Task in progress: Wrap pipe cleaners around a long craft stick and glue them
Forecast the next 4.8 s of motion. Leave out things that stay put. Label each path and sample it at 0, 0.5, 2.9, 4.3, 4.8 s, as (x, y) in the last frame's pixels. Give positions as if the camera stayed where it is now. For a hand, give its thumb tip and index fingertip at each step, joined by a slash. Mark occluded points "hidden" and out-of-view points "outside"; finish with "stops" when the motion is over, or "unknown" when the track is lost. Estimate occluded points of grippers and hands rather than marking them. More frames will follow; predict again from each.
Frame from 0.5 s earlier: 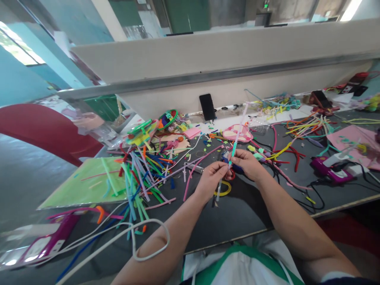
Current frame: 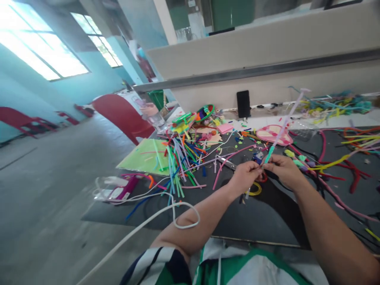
long stick wrapped in pink and mint pipe cleaners: (281, 131) (276, 135) (285, 134) (289, 131) (292, 130)
left hand: (265, 169)/(262, 174) (266, 170)/(263, 175) (186, 152)/(184, 155) (179, 150)/(177, 151) unknown
right hand: (263, 166)/(263, 168) (264, 165)/(263, 166) (266, 158)/(263, 159) (266, 158)/(264, 160) (269, 156)/(268, 159)

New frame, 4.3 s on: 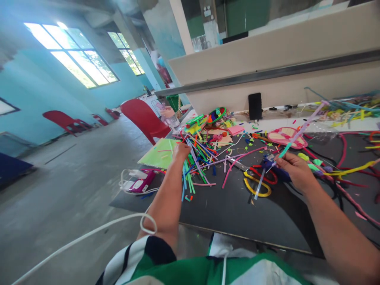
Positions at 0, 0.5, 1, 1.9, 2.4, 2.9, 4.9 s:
long stick wrapped in pink and mint pipe cleaners: (300, 132) (304, 131) (317, 130) (296, 129) (310, 130) (312, 133) hidden
light blue pipe cleaner: hidden hidden (219, 126) (235, 143) (233, 130) (231, 128) (240, 142)
right hand: (276, 159)/(274, 161) (279, 157)/(277, 161) (283, 154)/(282, 157) (277, 160)/(270, 160) (282, 156)/(282, 158) (284, 157)/(281, 158) unknown

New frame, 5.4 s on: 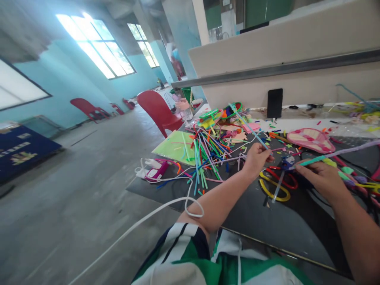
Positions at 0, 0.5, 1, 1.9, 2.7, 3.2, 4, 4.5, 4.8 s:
long stick wrapped in pink and mint pipe cleaners: (338, 153) (352, 149) (353, 149) (355, 149) (356, 152) (361, 154) (368, 151) (344, 148) (343, 148)
light blue pipe cleaner: (251, 130) (228, 128) (238, 140) (268, 130) (264, 137) (251, 154) (252, 170) (250, 197) (265, 206)
left hand: (272, 151)/(269, 149) (235, 152)/(232, 150) (249, 165)/(245, 164) (295, 160)/(291, 160) (294, 160)/(289, 159) (298, 165)/(291, 163) (300, 167)/(294, 164) (307, 174)/(300, 177) (303, 171)/(296, 174)

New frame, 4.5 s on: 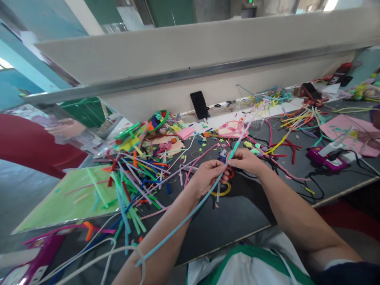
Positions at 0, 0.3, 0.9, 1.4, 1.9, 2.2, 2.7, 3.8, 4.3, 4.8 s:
long stick wrapped in pink and mint pipe cleaners: (243, 135) (244, 135) (243, 137) (243, 136) (245, 134) (242, 136) (250, 135) (239, 140) (245, 141) (265, 133)
light blue pipe cleaner: (186, 219) (205, 216) (207, 219) (206, 220) (194, 210) (212, 164) (225, 158) (206, 200) (212, 162) (221, 159)
left hand: (228, 166)/(226, 170) (226, 164)/(223, 168) (225, 163)/(222, 167) (226, 164)/(223, 168) (225, 167)/(224, 166) (218, 163)/(218, 165) (226, 163)/(224, 168) (220, 159)/(219, 161) (220, 161)/(217, 158) (227, 166)/(227, 166)
right hand: (228, 163)/(227, 164) (227, 161)/(225, 161) (228, 160)/(226, 159) (226, 163)/(226, 162) (228, 161)/(227, 163) (226, 163)/(226, 165) (227, 155)/(226, 154) (225, 161)/(224, 161) (226, 155)/(226, 159) (225, 156)/(224, 157)

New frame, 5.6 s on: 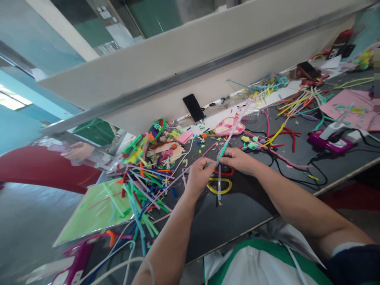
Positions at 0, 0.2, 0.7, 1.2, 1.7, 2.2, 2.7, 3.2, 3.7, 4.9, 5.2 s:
long stick wrapped in pink and mint pipe cleaners: (233, 131) (234, 131) (230, 134) (223, 139) (219, 143) (224, 141) (225, 138) (226, 136) (223, 130) stops
light blue pipe cleaner: (211, 164) (210, 164) (215, 164) (215, 165) (216, 162) (218, 162) (218, 163) (218, 163) (214, 164) (212, 166) (211, 166)
left hand: (217, 163)/(216, 166) (217, 162)/(216, 165) (217, 163)/(218, 166) (215, 161)/(214, 163) (214, 171)/(218, 162) (218, 171)/(221, 165) (218, 171)/(220, 167) (219, 169)/(220, 169) (219, 166)/(215, 161) stops

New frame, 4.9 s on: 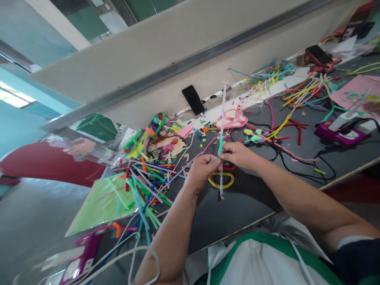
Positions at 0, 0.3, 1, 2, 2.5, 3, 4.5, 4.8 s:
long stick wrapped in pink and mint pipe cleaners: (223, 120) (224, 120) (222, 114) (229, 130) (229, 130) (229, 116) (194, 121) (178, 120)
light blue pipe cleaner: (214, 161) (212, 160) (215, 161) (212, 155) (212, 158) (211, 159) (272, 189) (254, 204)
left hand: (222, 159)/(220, 167) (222, 160)/(219, 166) (220, 162)/(220, 167) (214, 157)/(213, 154) (216, 159)/(219, 160) (217, 159)/(219, 163) (220, 146)/(225, 139) (213, 146)/(214, 149)
right hand: (220, 156)/(224, 159) (219, 157)/(224, 159) (218, 155)/(225, 158) (219, 151)/(223, 154) (219, 151)/(223, 153) (219, 151)/(222, 155) (230, 141)/(236, 150) (221, 151)/(219, 158)

